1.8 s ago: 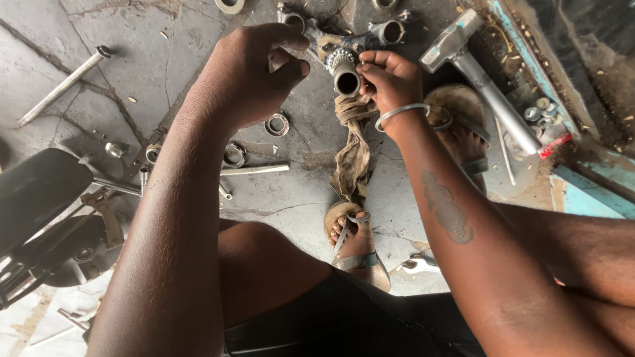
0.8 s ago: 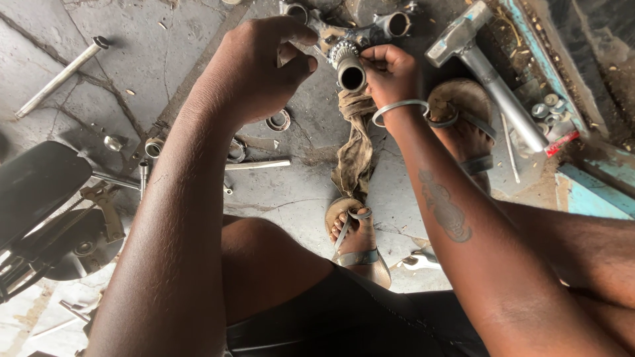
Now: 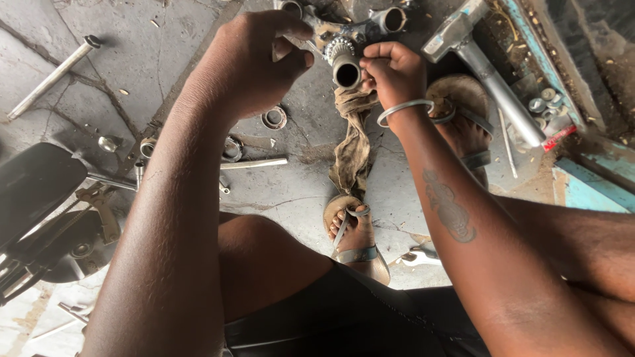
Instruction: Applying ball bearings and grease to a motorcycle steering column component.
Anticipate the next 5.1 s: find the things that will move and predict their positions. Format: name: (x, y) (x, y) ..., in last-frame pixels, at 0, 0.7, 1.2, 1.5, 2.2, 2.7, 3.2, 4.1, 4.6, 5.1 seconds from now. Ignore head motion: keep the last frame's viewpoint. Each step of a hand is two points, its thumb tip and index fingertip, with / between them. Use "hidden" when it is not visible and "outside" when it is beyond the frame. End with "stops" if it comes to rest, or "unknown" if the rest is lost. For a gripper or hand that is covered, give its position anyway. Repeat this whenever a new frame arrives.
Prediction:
right hand: (365, 59)/(365, 53) (362, 64)/(362, 57) (358, 62)/(359, 59) (356, 64)/(358, 60) (363, 67)/(362, 65) (359, 73)/(360, 67) (352, 69)/(357, 60) (348, 64)/(359, 60) (353, 60)/(364, 51) (354, 60)/(365, 52)

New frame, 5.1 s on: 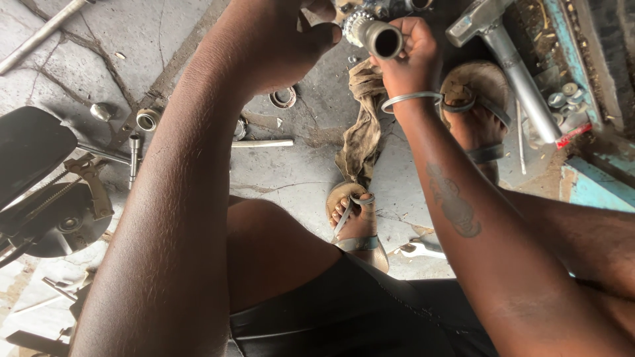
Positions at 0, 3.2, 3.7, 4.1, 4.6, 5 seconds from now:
dirty beige rag: (363, 126) (328, 157) (291, 163) (305, 151) (311, 143) (314, 140)
right hand: (374, 38)/(387, 30) (350, 109)/(349, 104) (349, 114)/(333, 97) (375, 116)/(363, 108) (384, 100)/(379, 93) (388, 104)/(382, 93)

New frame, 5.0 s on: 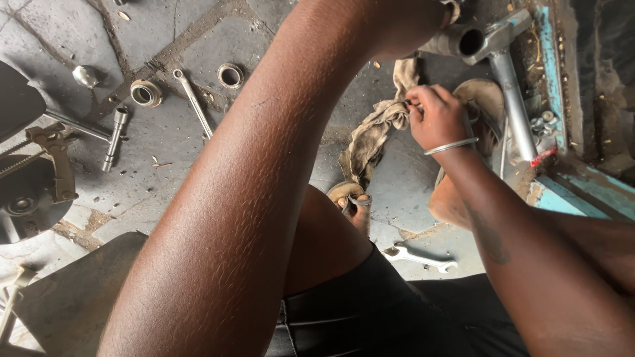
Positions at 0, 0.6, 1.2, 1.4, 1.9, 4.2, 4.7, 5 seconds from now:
dirty beige rag: (378, 123) (383, 118) (391, 117) (381, 141) stops
left hand: (423, 2)/(416, 9) (437, 13)/(415, 6) outside outside outside unknown
right hand: (413, 107)/(410, 94) (412, 100)/(413, 99) (417, 99)/(421, 96) (417, 75)/(417, 75) (396, 53)/(394, 54) (612, 196)/(595, 190) (472, 264)/(474, 256) (466, 255)/(473, 252)

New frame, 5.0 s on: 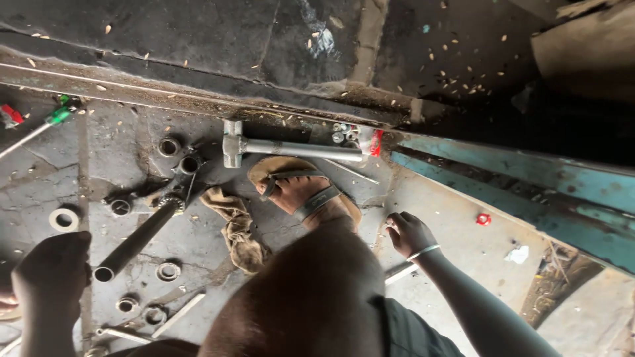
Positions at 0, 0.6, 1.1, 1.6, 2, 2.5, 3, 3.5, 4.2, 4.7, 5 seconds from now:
dirty beige rag: (236, 228) (236, 228) (236, 228) (236, 228) (236, 228) (236, 228) (236, 228) (236, 228) (241, 250) (227, 258) (191, 278)
left hand: (85, 237)/(86, 241) (124, 220)/(119, 223) (127, 217)/(121, 220) (100, 225)/(91, 232) (110, 224)/(103, 225) (165, 296)/(170, 293) (234, 246)/(215, 229) outside/(142, 353) (146, 300)/(153, 303) (183, 247)/(185, 241) (201, 240)/(192, 235)
right hand: (388, 229)/(390, 223) (360, 220)/(358, 216) (359, 228)/(357, 224) (383, 228)/(382, 225) (390, 222)/(392, 223) (413, 207)/(409, 202) (261, 215)/(253, 206) (266, 174)/(260, 172) (256, 238)/(255, 232) (251, 239)/(242, 226) (217, 228)/(202, 225)

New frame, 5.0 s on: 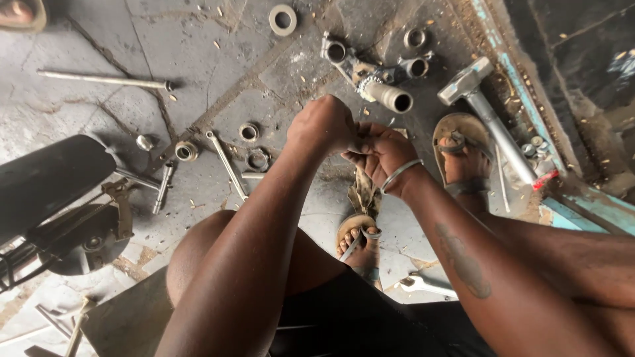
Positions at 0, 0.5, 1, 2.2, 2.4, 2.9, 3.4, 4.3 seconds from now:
small clear packet of ball bearings: hidden hidden hidden (324, 75) (319, 75) (308, 122) (292, 114) (288, 115)
left hand: (356, 146)/(347, 133) (345, 90)/(332, 88) (353, 75)/(332, 74) (358, 84)/(342, 84) (357, 83)/(337, 79) (303, 128)/(311, 104) (296, 130)/(285, 103) (285, 120)/(287, 108)
right hand: (363, 144)/(351, 130) (371, 120)/(370, 126) (366, 115)/(363, 112) (363, 108)/(363, 108) (364, 104)/(363, 107) (328, 141)/(319, 137) (313, 132)/(294, 111) (312, 127)/(294, 110)

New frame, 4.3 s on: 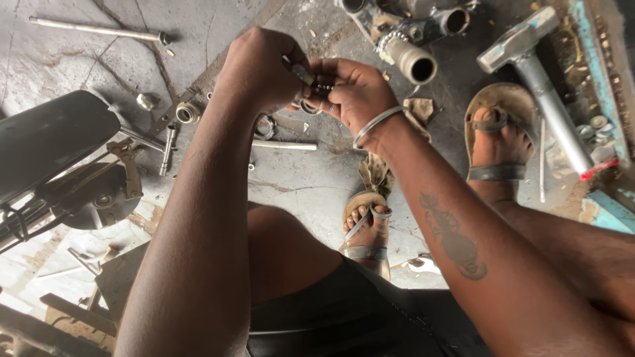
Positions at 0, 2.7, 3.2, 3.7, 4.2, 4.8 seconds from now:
small clear packet of ball bearings: (303, 76) (354, 13) (337, 8) (331, 17) (334, 22) (332, 27)
left hand: (299, 83)/(301, 68) (356, 19)/(354, 12) (343, 9)/(341, 9) (346, 24)/(339, 6) (349, 32)/(341, 7) (352, 36)/(342, 16)
right hand: (331, 93)/(310, 70) (393, 71)/(394, 73) (382, 83)/(379, 74) (390, 70)/(386, 67) (387, 66)/(385, 67) (386, 66)/(384, 67)

